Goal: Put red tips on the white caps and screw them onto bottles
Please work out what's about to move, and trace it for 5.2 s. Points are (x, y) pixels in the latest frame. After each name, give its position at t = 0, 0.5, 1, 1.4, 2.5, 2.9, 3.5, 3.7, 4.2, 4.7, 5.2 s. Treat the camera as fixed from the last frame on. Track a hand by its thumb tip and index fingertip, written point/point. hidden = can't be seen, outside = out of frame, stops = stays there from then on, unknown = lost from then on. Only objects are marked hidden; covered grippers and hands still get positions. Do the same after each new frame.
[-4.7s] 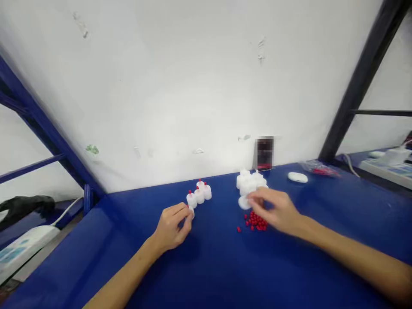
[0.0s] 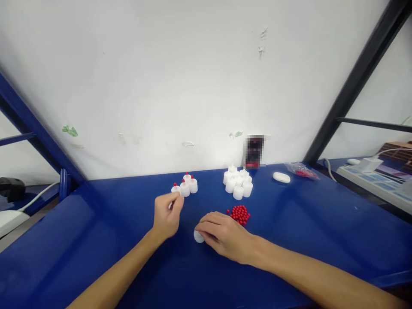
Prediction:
white nozzle cap: (199, 235) (205, 243) (204, 234) (200, 233) (215, 243) (218, 240) (214, 247) (214, 250) (210, 238) (163, 199) (171, 199)
small red tip: hidden hidden (208, 231) (206, 224) (213, 225) (216, 226) (214, 231) (213, 234) (206, 225) (161, 194) (169, 192)
left hand: (182, 195)/(172, 211) (213, 205)/(204, 210) (208, 249)/(208, 232) (208, 242)/(198, 241) unknown
right hand: (201, 233)/(195, 233) (209, 239)/(199, 241) (211, 233)/(206, 233) (214, 230)/(202, 222) (223, 244)/(204, 234) (226, 242)/(214, 232) (223, 248)/(215, 237) (223, 251)/(215, 241) (215, 238)/(208, 236) (215, 232)/(210, 236) (212, 236)/(214, 239)

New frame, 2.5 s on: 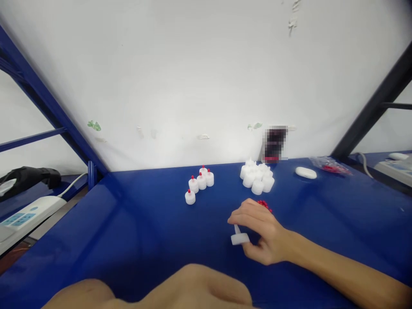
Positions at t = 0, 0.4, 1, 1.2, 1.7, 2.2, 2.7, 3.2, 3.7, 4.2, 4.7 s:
white nozzle cap: (239, 238) (241, 235) (237, 242) (237, 244) (232, 232) (183, 191) (188, 191) stops
white nozzle cap: hidden hidden hidden hidden hidden hidden hidden hidden (257, 181) (257, 182) (240, 193)
small red tip: (235, 220) (238, 220) (236, 226) (236, 228) (228, 219) (181, 187) (186, 185) (189, 186) (187, 184) (189, 186) (189, 188)
right hand: (247, 240)/(228, 228) (249, 237)/(238, 226) (246, 243)/(239, 232) (245, 245)/(238, 235) (236, 232)/(230, 230) (236, 227)/(231, 230) (235, 231)/(236, 233) (247, 197)/(244, 199) (258, 181)/(255, 179) (256, 183)/(254, 186) (249, 194)/(241, 192)

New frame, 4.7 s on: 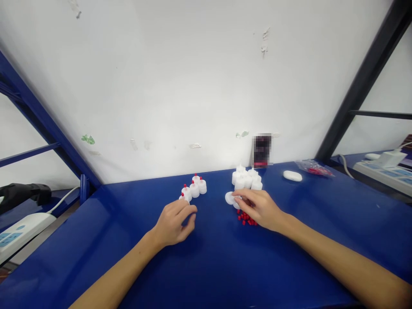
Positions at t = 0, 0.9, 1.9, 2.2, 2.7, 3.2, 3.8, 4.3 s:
white nozzle cap: (230, 197) (207, 233) (208, 232) (218, 223) (221, 213) (213, 231) (213, 235) (211, 235)
small red tip: hidden hidden hidden (228, 216) (227, 209) (223, 225) (222, 230) (219, 230)
left hand: (190, 212)/(194, 211) (216, 242)/(216, 231) (217, 240)/(213, 234) (227, 230)/(218, 225) (228, 221)/(225, 219) (222, 239)/(215, 238) (219, 239)/(212, 238) (216, 239)/(209, 239)
right hand: (238, 198)/(232, 196) (233, 206)/(245, 214) (232, 207)/(232, 210) (231, 211)/(227, 213) (229, 212)/(227, 212) (225, 227)/(218, 226) (224, 232)/(219, 231) (223, 231)/(217, 230)

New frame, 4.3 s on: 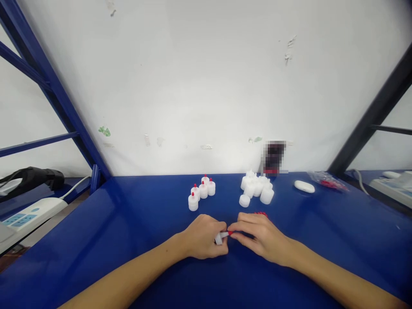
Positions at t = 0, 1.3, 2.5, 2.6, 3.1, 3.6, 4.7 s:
white nozzle cap: (220, 238) (221, 239) (233, 246) (234, 247) (235, 247) (232, 238) (219, 225)
small red tip: (230, 233) (231, 237) (228, 240) (231, 241) (237, 240) (236, 238) hidden
left hand: (224, 242)/(217, 241) (235, 245)/(226, 239) (238, 259)/(227, 242) (238, 261)/(228, 243) (235, 255)/(234, 242) (237, 246)/(232, 240) (229, 226)/(224, 235)
right hand: (234, 235)/(227, 233) (236, 238)/(231, 237) (232, 243)/(229, 243) (234, 243)/(231, 244) (239, 243)/(236, 244) (238, 241)/(235, 242) (241, 233)/(233, 231)

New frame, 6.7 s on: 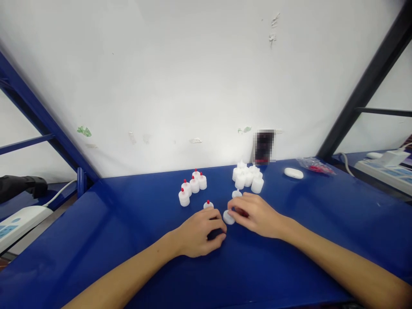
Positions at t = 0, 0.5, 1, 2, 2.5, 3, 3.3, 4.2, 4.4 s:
white nozzle cap: (229, 216) (226, 223) (226, 223) (226, 223) (226, 223) (223, 223) (221, 219) (220, 217) (216, 208)
small red tip: hidden hidden hidden hidden (226, 213) (225, 218) (224, 219) (221, 224) (217, 215)
left hand: (222, 233)/(225, 234) (214, 214)/(217, 215) (213, 219)/(226, 211) (213, 232)/(217, 237) (217, 231)/(219, 232) (223, 232)/(224, 219) (222, 228)/(222, 221) (231, 232)/(226, 225) (227, 220)/(223, 215)
right hand: (230, 211)/(232, 213) (234, 206)/(238, 213) (241, 212)/(245, 214) (229, 219)/(232, 223) (228, 216)/(226, 217) (227, 219)/(223, 220) (227, 222)/(224, 222) (227, 226)/(222, 227) (231, 220)/(221, 221)

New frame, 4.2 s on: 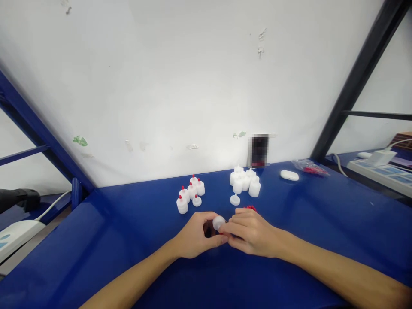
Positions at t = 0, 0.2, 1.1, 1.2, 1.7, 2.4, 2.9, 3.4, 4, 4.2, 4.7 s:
white nozzle cap: (219, 223) (214, 214) (216, 217) (216, 216) (217, 217) (217, 215) (217, 215) (217, 224) (212, 218) (205, 215) (199, 209)
small red tip: (220, 231) (216, 222) (218, 224) (218, 224) (218, 224) (218, 222) (218, 223) (218, 226) (211, 214) (207, 212) (199, 207)
left hand: (230, 239)/(225, 232) (225, 226)/(221, 221) (225, 227)/(218, 226) (225, 226)/(219, 226) (225, 228)/(222, 224) (225, 226)/(223, 222) (225, 225)/(223, 221) (224, 226)/(225, 225) (213, 214)/(217, 214) (205, 210)/(214, 206) (216, 226)/(223, 229)
right hand: (226, 232)/(221, 233) (230, 226)/(219, 227) (231, 227)/(222, 230) (231, 226)/(222, 230) (247, 200)/(240, 202) (264, 171)/(263, 168) (264, 171)/(263, 168) (265, 171)/(264, 170) (265, 173)/(264, 174) (264, 173)/(263, 174) (266, 169)/(264, 171)

